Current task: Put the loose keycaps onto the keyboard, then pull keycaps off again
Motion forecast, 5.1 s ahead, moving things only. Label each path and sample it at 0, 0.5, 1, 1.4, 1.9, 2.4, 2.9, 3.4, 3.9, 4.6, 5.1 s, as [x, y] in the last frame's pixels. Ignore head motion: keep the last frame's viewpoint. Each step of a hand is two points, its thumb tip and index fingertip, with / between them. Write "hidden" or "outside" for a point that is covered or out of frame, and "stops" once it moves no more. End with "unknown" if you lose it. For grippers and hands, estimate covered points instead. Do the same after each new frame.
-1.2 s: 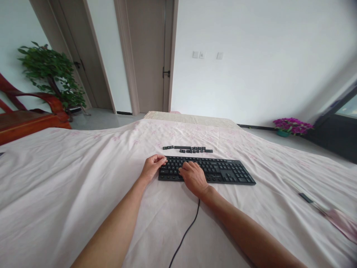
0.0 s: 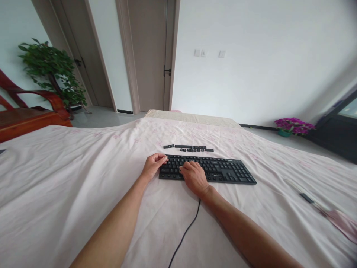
small black keycap: [182, 150] [182, 150] [182, 150] [182, 150] [182, 150] [182, 150] [182, 150] [181, 149] [173, 154] [168, 156] [170, 158]
right hand: [181, 171]/[183, 174] [182, 171]/[183, 174] [181, 173]/[182, 174] [181, 172]/[184, 176] [183, 174]/[182, 176] [187, 173]/[183, 173] [187, 148]/[185, 149] [183, 148]/[183, 149] [176, 154]/[175, 154] [171, 158]/[168, 157] [171, 161]/[169, 159]

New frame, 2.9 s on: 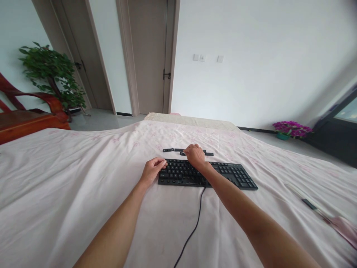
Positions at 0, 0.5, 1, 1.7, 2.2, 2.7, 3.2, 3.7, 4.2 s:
small black keycap: [181, 154] [181, 153] [172, 159] [168, 161] [169, 163] [184, 167] [186, 177] stops
right hand: [186, 152]/[185, 153] [182, 152]/[182, 153] [175, 158]/[175, 158] [171, 162]/[167, 162] [171, 165]/[169, 163] [185, 169]/[182, 166] [186, 176]/[184, 175] [185, 176]/[184, 177] [185, 176]/[184, 179]

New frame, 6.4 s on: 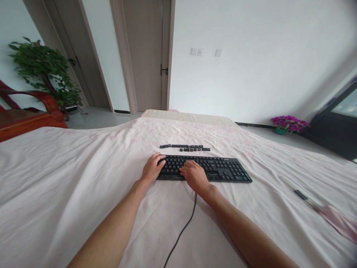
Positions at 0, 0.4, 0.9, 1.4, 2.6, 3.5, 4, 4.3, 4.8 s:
small black keycap: [181, 150] [181, 150] [181, 150] [181, 150] [167, 156] [183, 159] [193, 168] [188, 171] [186, 172]
right hand: [182, 172]/[182, 175] [185, 174]/[182, 177] [189, 156]/[183, 155] [183, 147]/[183, 148] [169, 158]/[168, 156] [183, 159]/[180, 159] [195, 169]/[193, 166] [190, 172]/[187, 170] [186, 172]/[185, 172]

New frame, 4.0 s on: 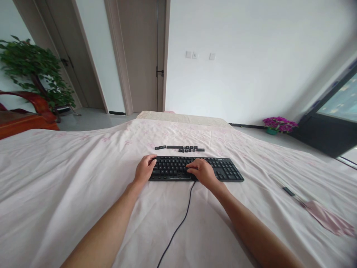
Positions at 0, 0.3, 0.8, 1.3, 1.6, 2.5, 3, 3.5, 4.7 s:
small black keycap: [187, 168] [182, 172] [180, 172] [181, 172] [180, 173] [180, 173] [181, 173] [180, 173] hidden
right hand: [189, 169]/[187, 167] [184, 172]/[181, 170] [180, 172]/[179, 172] [181, 172]/[180, 173] [181, 172]/[181, 175] [181, 172]/[181, 176] [181, 173]/[182, 176] [184, 174]/[181, 175] [184, 148]/[183, 150]

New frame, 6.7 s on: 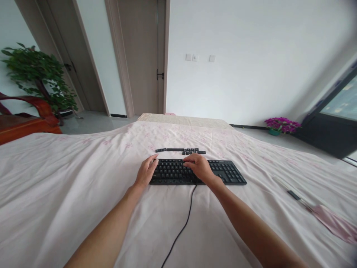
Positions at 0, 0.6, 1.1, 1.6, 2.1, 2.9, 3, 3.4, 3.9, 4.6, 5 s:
small black keycap: [184, 162] [184, 175] [185, 177] [185, 177] hidden hidden hidden hidden hidden hidden hidden
small black keycap: [184, 153] [184, 153] [184, 153] [184, 153] [184, 153] [184, 153] [183, 153] [176, 155] [168, 162] [182, 165] [194, 171]
left hand: [157, 160]/[159, 156] [159, 164]/[161, 158] [159, 164]/[161, 159] [159, 164]/[161, 160] [159, 163]/[161, 160] [159, 164]/[161, 160] [159, 164]/[162, 160] [159, 161]/[161, 159] [167, 164]/[166, 164] [162, 162]/[163, 160] [156, 162]/[157, 158]
right hand: [185, 163]/[183, 162] [186, 175]/[184, 174] [185, 176]/[185, 178] [190, 178]/[188, 180] [193, 170]/[186, 172] [185, 150]/[186, 153] [185, 151]/[185, 153] [179, 155]/[178, 154] [171, 164]/[168, 164] [184, 165]/[182, 164] [196, 171]/[194, 170]

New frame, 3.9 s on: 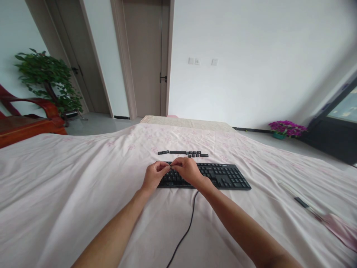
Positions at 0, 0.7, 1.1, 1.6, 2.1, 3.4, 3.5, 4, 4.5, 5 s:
small black keycap: [171, 165] [185, 168] [197, 175] [192, 179] [192, 180] hidden hidden hidden hidden hidden
small black keycap: [190, 156] [190, 156] [190, 156] [190, 156] [190, 156] [190, 156] [190, 156] [190, 156] [189, 158] [193, 173]
left hand: [169, 167]/[169, 167] [165, 164]/[165, 163] [159, 164]/[160, 161] [158, 165]/[160, 161] unknown
right hand: [174, 167]/[171, 167] [186, 168]/[184, 167] [199, 175]/[197, 173] [193, 180]/[190, 178] [192, 181]/[190, 180] [206, 165]/[200, 162] [203, 160]/[199, 158] [191, 153]/[192, 155] [192, 157]/[190, 158] [196, 173]/[193, 175]

